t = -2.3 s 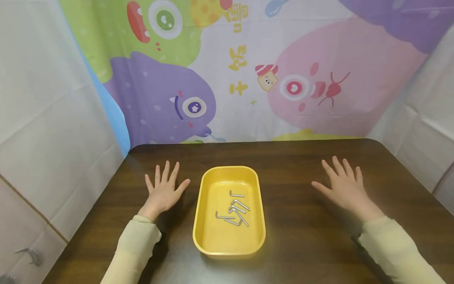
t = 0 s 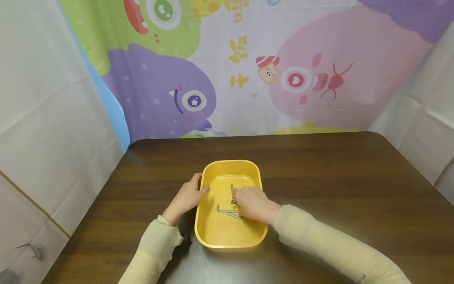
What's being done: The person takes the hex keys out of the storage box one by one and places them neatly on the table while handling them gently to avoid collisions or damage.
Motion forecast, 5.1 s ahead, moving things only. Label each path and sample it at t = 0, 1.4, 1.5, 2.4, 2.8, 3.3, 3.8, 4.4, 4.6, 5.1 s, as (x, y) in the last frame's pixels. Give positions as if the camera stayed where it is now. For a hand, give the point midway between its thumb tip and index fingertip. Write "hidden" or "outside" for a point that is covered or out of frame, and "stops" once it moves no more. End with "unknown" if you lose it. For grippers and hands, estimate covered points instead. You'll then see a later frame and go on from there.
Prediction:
long silver hex key: hidden (244, 195) (246, 194) (270, 183) (276, 186) (276, 194) (277, 200) stops
right hand: (237, 201) (237, 185) (239, 182) (263, 170) (268, 175) (268, 182) (268, 188) stops

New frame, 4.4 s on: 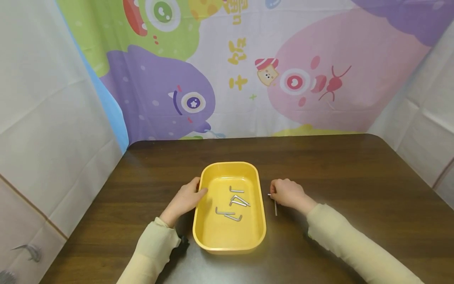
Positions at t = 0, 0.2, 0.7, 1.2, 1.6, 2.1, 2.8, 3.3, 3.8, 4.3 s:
right hand: (267, 193) (267, 192) (267, 192) (267, 192) (267, 192) (267, 189) (248, 169) (232, 183) (232, 195) (232, 197)

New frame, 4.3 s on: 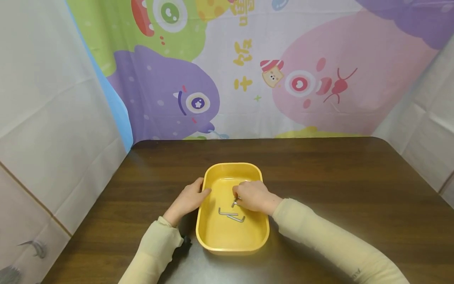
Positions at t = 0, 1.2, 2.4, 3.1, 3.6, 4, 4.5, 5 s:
medium silver hex key: hidden hidden (243, 192) (247, 190) (254, 185) (265, 183) (278, 186) (282, 194)
right hand: (235, 197) (236, 197) (238, 190) (243, 184) (250, 175) (258, 172) (271, 177) (274, 183)

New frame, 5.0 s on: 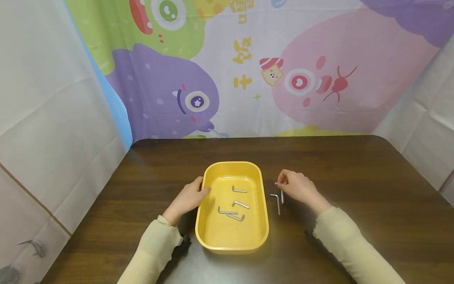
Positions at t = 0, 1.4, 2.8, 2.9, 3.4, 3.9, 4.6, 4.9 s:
right hand: (274, 182) (275, 189) (242, 174) (237, 177) (229, 194) (231, 198) (236, 200) (237, 201)

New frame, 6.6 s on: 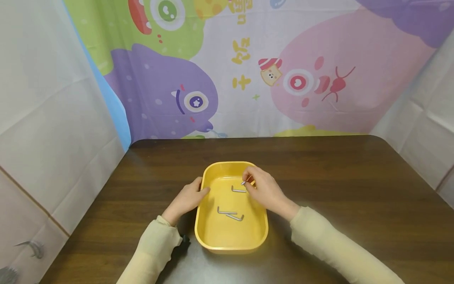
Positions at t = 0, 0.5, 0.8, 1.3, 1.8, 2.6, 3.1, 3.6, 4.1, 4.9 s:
short silver hex key: (245, 182) (258, 178) (268, 178) (281, 182) (287, 192) stops
right hand: (242, 180) (253, 171) (262, 171) (276, 176) (279, 185) (279, 188) (278, 182) (259, 170) (239, 175) (231, 192)

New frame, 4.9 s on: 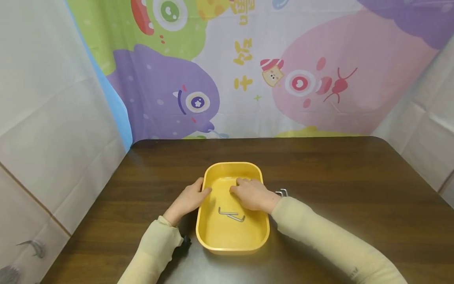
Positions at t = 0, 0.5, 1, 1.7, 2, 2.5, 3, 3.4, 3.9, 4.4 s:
small silver hex key: hidden hidden hidden (236, 197) (236, 191) (247, 180) (257, 175) (266, 176) (277, 176) (286, 180)
right hand: (232, 192) (234, 194) (236, 196) (236, 195) (235, 190) (245, 180) (253, 176) (262, 175) (274, 176) (281, 179)

